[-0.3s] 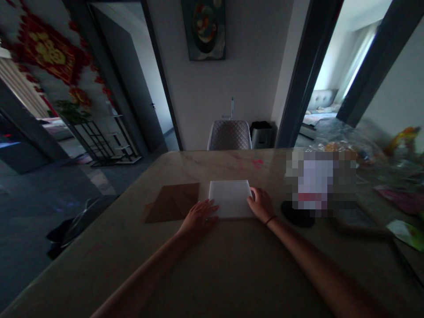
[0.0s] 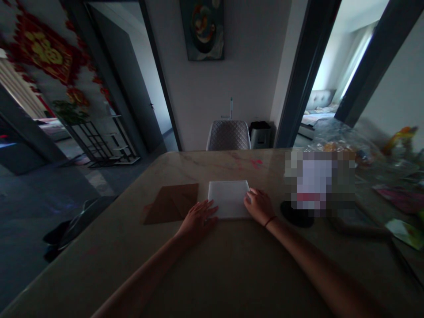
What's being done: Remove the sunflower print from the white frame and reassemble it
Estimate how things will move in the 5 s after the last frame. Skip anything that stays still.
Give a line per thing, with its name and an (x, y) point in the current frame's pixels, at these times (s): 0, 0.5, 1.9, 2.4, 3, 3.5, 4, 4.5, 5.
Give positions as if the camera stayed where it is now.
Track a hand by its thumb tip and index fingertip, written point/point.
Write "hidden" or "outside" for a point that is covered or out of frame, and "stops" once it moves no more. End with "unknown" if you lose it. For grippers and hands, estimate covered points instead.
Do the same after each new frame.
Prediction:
sunflower print: (230, 199) (231, 198) (223, 197) (221, 199) (217, 198) (216, 199) (218, 196) (209, 190) (202, 185)
left hand: (216, 220)/(218, 208) (217, 221)/(218, 208) (220, 220)/(221, 212) (223, 222)/(223, 212) (226, 221)/(224, 211) (224, 218)/(224, 213) (208, 204)/(209, 207) (193, 197)/(195, 201) (184, 195)/(186, 198)
right hand: (246, 198)/(245, 195) (250, 192)/(250, 194) (239, 193)/(235, 196) unknown

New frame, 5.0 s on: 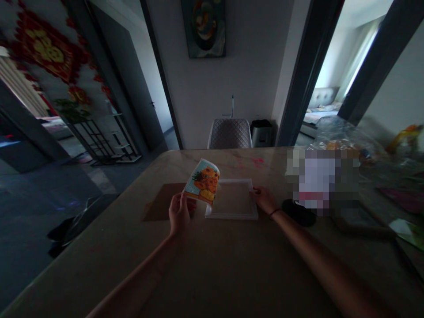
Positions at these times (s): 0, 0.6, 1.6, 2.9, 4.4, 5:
sunflower print: (203, 183) (219, 186) (245, 172) (219, 200) (221, 187) (226, 201)
left hand: (185, 193)/(187, 196) (207, 200)/(209, 198) (214, 207)/(211, 196) (196, 203)/(204, 194) (204, 207)/(215, 193) (203, 212)/(220, 205)
right hand: (250, 192)/(249, 190) (222, 211)/(226, 189) (247, 187)/(248, 189) (244, 183)/(240, 180) (230, 195)/(227, 193) (244, 185)/(242, 184)

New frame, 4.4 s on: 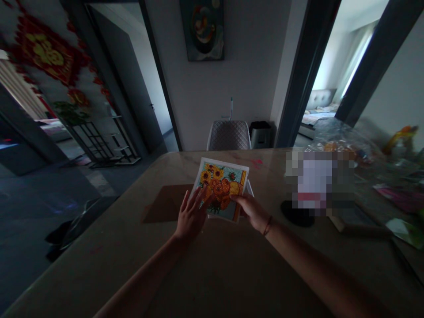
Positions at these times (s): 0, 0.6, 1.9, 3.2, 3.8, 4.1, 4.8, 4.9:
white picture frame: (250, 190) (250, 190) (233, 201) (232, 200) (232, 200) (232, 200) (229, 200) (230, 206)
sunflower print: (221, 189) (225, 202) (232, 197) (231, 199) (231, 200) (231, 200) (229, 200) (213, 213)
brown backing board: (170, 203) (170, 203) (170, 203) (170, 203) (170, 203) (173, 201) (193, 182) (197, 182)
left hand: (203, 209)/(214, 194) (203, 214)/(220, 207) (217, 220)/(212, 217) (217, 218)/(215, 217) (195, 205)/(189, 197) (191, 205)/(188, 195) (209, 209)/(201, 191) (211, 213)/(206, 195)
right hand: (229, 196)/(226, 195) (243, 186)/(241, 186) (246, 197)/(247, 190) (247, 203)/(246, 196) (247, 203)/(246, 194) (247, 199)/(248, 192) (234, 194)/(231, 197) (230, 196)/(227, 199)

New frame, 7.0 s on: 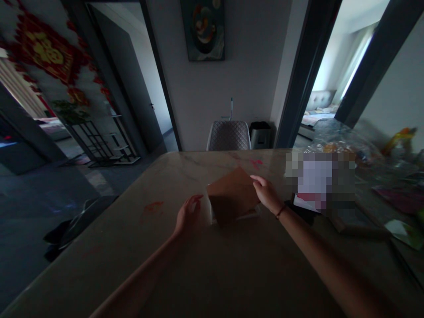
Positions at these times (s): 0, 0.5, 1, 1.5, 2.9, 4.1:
left hand: (200, 201)/(203, 197) (211, 211)/(214, 208) (211, 212)/(214, 209) (212, 213)/(215, 208) (221, 221)/(216, 204) (219, 220)/(227, 211)
right hand: (254, 182)/(248, 177) (258, 182)/(251, 177) (256, 185)/(250, 180) (254, 187)/(249, 180) (245, 198)/(246, 193) (237, 208)/(243, 188)

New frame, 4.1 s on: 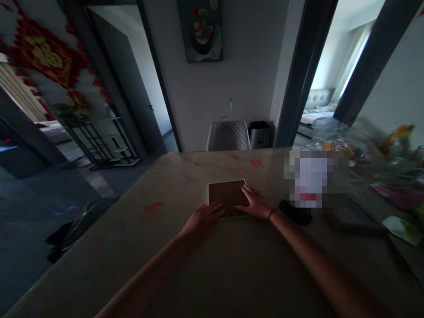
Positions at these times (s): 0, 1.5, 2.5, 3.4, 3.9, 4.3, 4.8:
white picture frame: (229, 200) (230, 195) (224, 188) (226, 188) (230, 188) (224, 185) (222, 182)
brown backing board: (229, 199) (230, 195) (224, 188) (226, 188) (230, 188) (224, 185) (215, 196)
left hand: (218, 220)/(226, 211) (212, 213)/(213, 211) (194, 207)/(204, 189) (207, 209)/(208, 209) (219, 221)/(223, 215) (220, 222)/(226, 213) (220, 221)/(210, 194)
right hand: (235, 207)/(241, 187) (234, 209)/(239, 202) (253, 198)/(244, 180) (248, 189)/(248, 197) (249, 185)/(254, 180) (234, 200)/(238, 200) (242, 197)/(233, 186)

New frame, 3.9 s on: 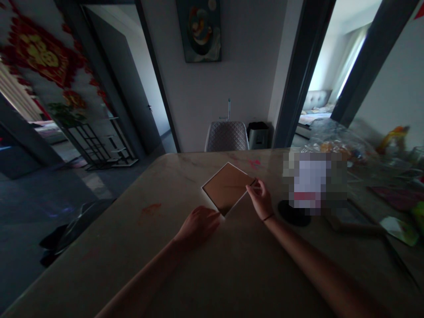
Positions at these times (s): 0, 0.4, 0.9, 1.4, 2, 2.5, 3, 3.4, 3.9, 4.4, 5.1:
white picture frame: (229, 189) (222, 186) (221, 183) (224, 188) (225, 192) (226, 192) (226, 192) (225, 192) (224, 192) (221, 183) (210, 188)
brown backing board: (229, 189) (222, 186) (213, 197) hidden hidden hidden hidden hidden hidden hidden hidden
left hand: (217, 223)/(221, 217) (219, 223)/(224, 215) (219, 223)/(209, 195) (215, 218)/(211, 202) (209, 214)/(209, 208) (194, 198)/(191, 216) (187, 197)/(193, 213) (202, 204)/(202, 195) (206, 206)/(206, 198) (202, 203)/(197, 192) (213, 215)/(218, 199)
right hand: (248, 186)/(252, 181) (232, 202)/(236, 201) (241, 199)/(232, 187) (235, 206)/(232, 198) (238, 207)/(232, 202) (258, 180)/(260, 201) (257, 184)/(255, 201) (242, 194)/(244, 194) (241, 197)/(241, 195) (240, 196)/(240, 187) (234, 203)/(234, 194)

